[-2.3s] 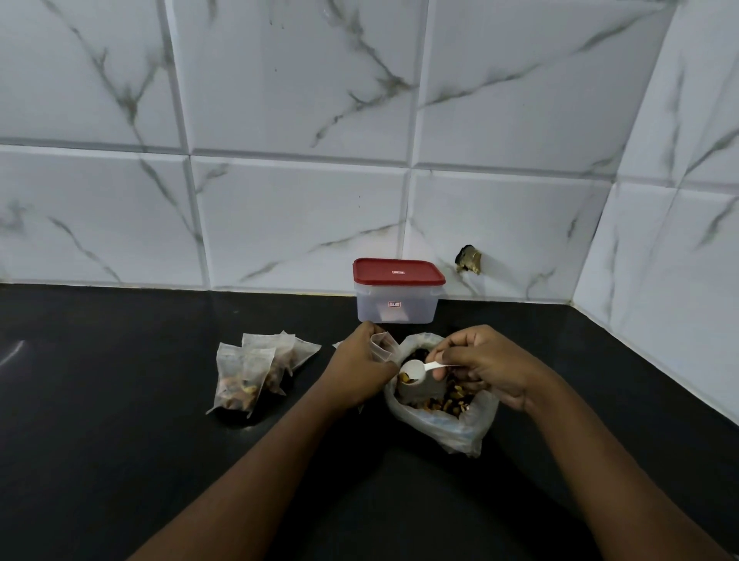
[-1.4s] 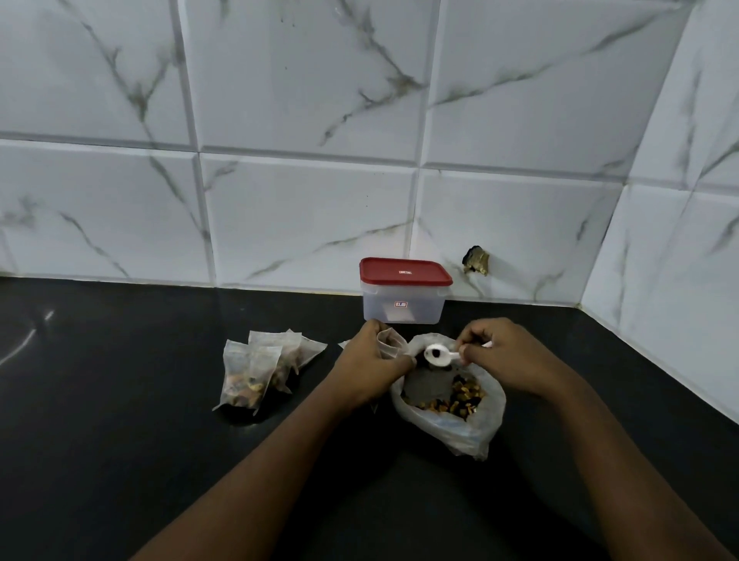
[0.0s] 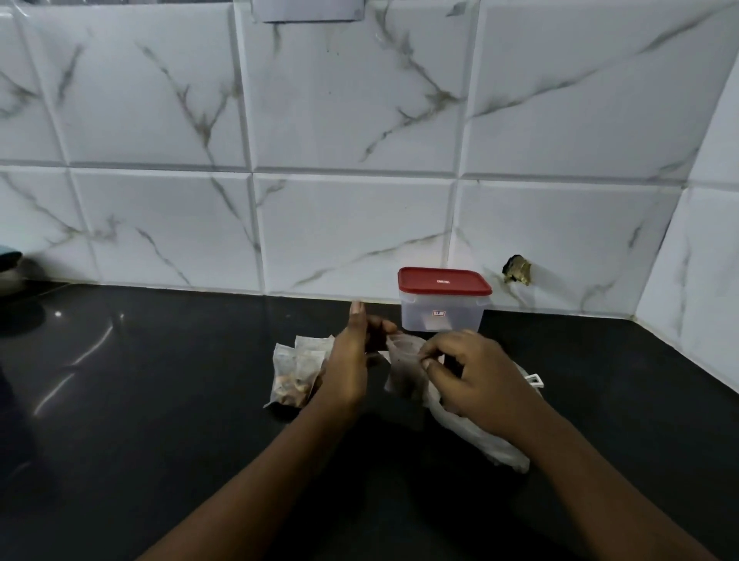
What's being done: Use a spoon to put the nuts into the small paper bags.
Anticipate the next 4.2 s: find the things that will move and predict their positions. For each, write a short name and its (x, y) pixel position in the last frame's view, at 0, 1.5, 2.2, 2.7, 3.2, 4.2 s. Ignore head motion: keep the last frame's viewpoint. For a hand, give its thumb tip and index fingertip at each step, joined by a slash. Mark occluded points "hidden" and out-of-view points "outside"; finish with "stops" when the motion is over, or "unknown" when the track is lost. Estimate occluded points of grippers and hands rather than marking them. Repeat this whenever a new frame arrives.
left hand: (352, 301)/(390, 334) (408, 342)/(413, 342) (409, 348)/(413, 348) (414, 350)/(418, 349) (404, 343)/(412, 350) (413, 356)/(416, 358)
right hand: (426, 364)/(418, 367) (438, 340)/(437, 342) (435, 345)/(432, 348) (429, 345)/(426, 350) (436, 344)/(432, 358) (427, 353)/(430, 363)

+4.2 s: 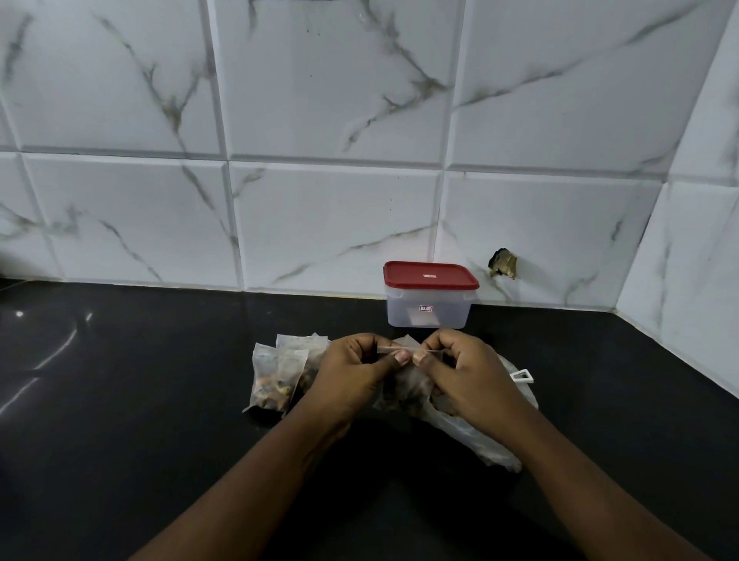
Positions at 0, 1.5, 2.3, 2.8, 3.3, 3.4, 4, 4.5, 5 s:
small white paper bag: (406, 376) (263, 394) stops
small white paper bag: hidden (403, 359) (403, 362) (394, 366) (418, 371) (415, 368) (431, 358) (434, 350) (428, 342)
left hand: (402, 354)/(406, 356) (348, 326)/(334, 286) (385, 358)/(401, 326) (373, 376)/(400, 345) (427, 342)/(407, 318) (429, 344)/(411, 319) (432, 345)/(415, 316) (435, 346)/(426, 320) (402, 342)/(392, 327)
right hand: (417, 351)/(420, 361) (446, 339)/(467, 363) (456, 336)/(473, 357) (443, 344)/(456, 364) (427, 353)/(426, 345) (429, 356)/(431, 347) (460, 344)/(439, 342) (440, 340)/(436, 330) (450, 336)/(451, 326)

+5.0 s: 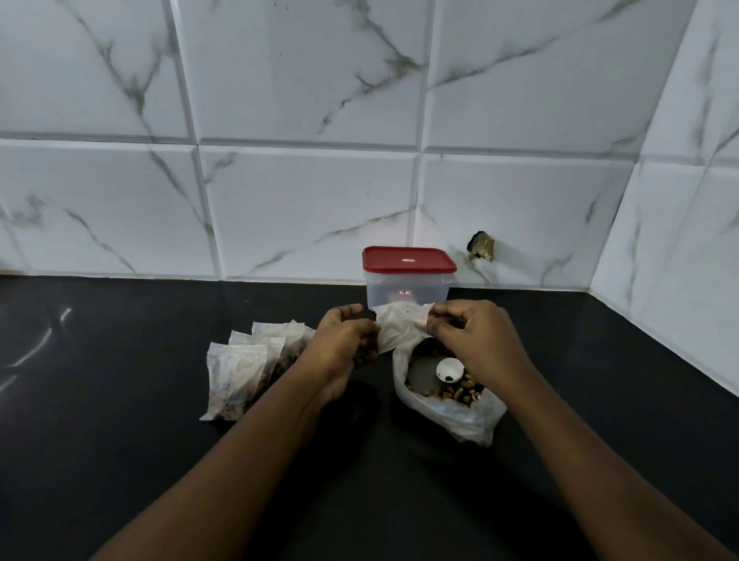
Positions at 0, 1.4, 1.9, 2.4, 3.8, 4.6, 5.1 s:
small white plastic spoon: (453, 370) (461, 367) (427, 344) (442, 349) (433, 341) (435, 332) (429, 353)
small white paper bag: (402, 325) (386, 335) (384, 325) stops
left hand: (378, 327)/(368, 312) (409, 343)/(389, 339) (399, 342)/(387, 330) stops
right hand: (424, 318)/(425, 309) (482, 362)/(488, 356) (444, 344)/(435, 336) (456, 342)/(444, 340) (450, 337)/(440, 342) (454, 337)/(438, 330) (445, 341)/(433, 347)

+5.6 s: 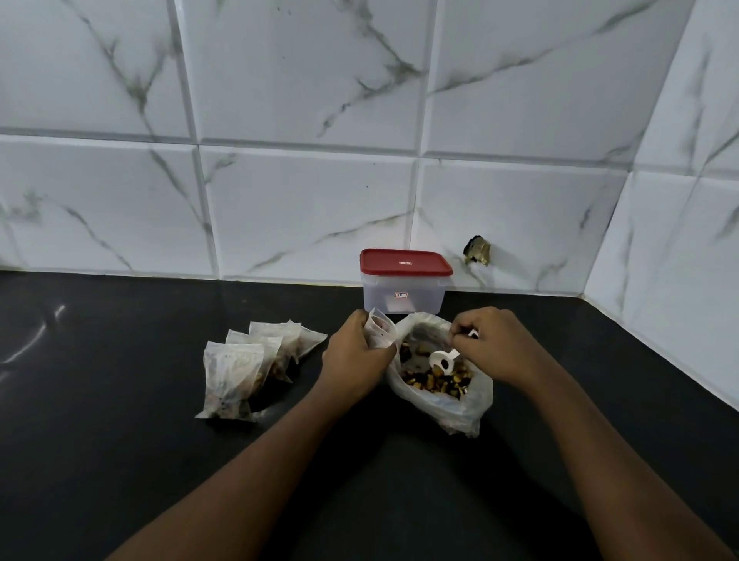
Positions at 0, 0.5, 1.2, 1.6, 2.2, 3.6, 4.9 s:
small white plastic spoon: (447, 359) (436, 359) (412, 336) (401, 334) (432, 366) (440, 337) (418, 367)
small white paper bag: (380, 330) (382, 329) (391, 338) (390, 342) (368, 328) (379, 331) (376, 333)
left hand: (393, 342)/(384, 333) (397, 344)/(384, 330) (412, 354)/(395, 329) (410, 345)/(393, 330) (398, 329)/(376, 327) (400, 347)/(392, 329) (385, 351)/(387, 332)
right hand: (453, 337)/(445, 345) (451, 341)/(442, 346) (430, 329)/(420, 326) (425, 336)/(412, 328) (456, 358)/(438, 361) (464, 333)/(451, 331) (440, 362)/(428, 368)

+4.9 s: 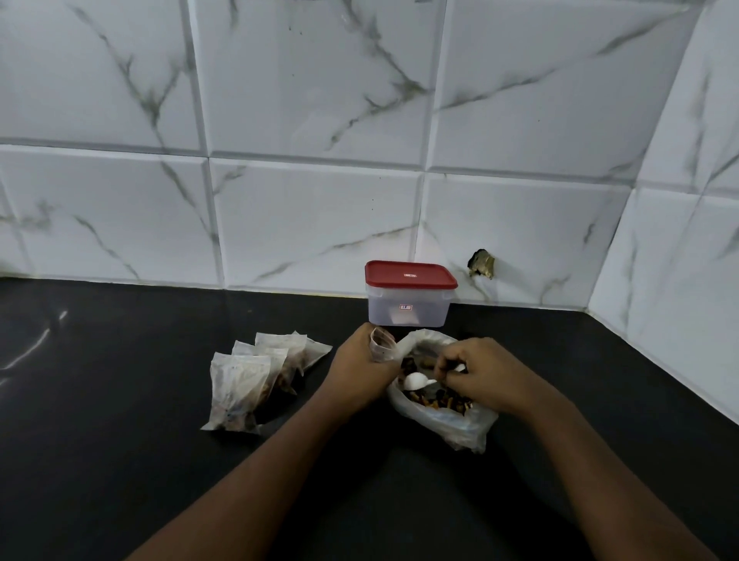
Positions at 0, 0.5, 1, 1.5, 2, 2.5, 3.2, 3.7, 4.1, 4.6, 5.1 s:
small white plastic spoon: (424, 381) (438, 372) (432, 366) (439, 379) (420, 379) (438, 358) (404, 348) (417, 381) (446, 387) (442, 377) (437, 374)
right hand: (446, 376)/(434, 381) (453, 364)/(443, 370) (452, 361)/(440, 366) (452, 360)/(438, 370) (438, 367)/(424, 372) (461, 351)/(446, 351) (426, 353)/(411, 343) (444, 377)/(430, 380) (469, 375)/(460, 377) (462, 365)/(455, 369) (459, 367)/(445, 369)

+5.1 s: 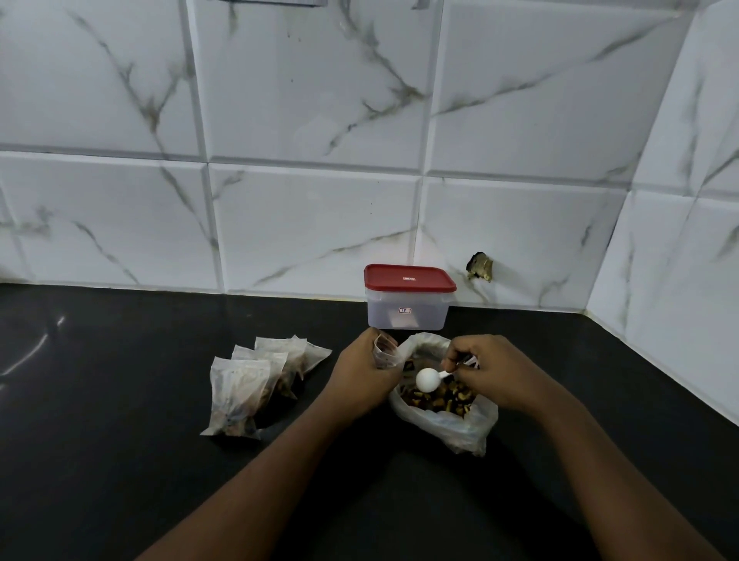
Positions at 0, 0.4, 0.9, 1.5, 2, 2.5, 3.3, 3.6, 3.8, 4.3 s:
small white plastic spoon: (436, 377) (438, 380) (439, 361) (405, 354) (436, 369) (421, 371) (440, 364) (433, 339) (405, 358) (413, 380)
right hand: (458, 370)/(445, 372) (455, 368)/(440, 371) (459, 351)/(451, 350) (426, 359)/(418, 350) (454, 363)/(443, 365) (445, 374)/(429, 376) (461, 354)/(451, 353) (454, 339)/(445, 333) (427, 362)/(418, 353) (435, 380)/(419, 382)

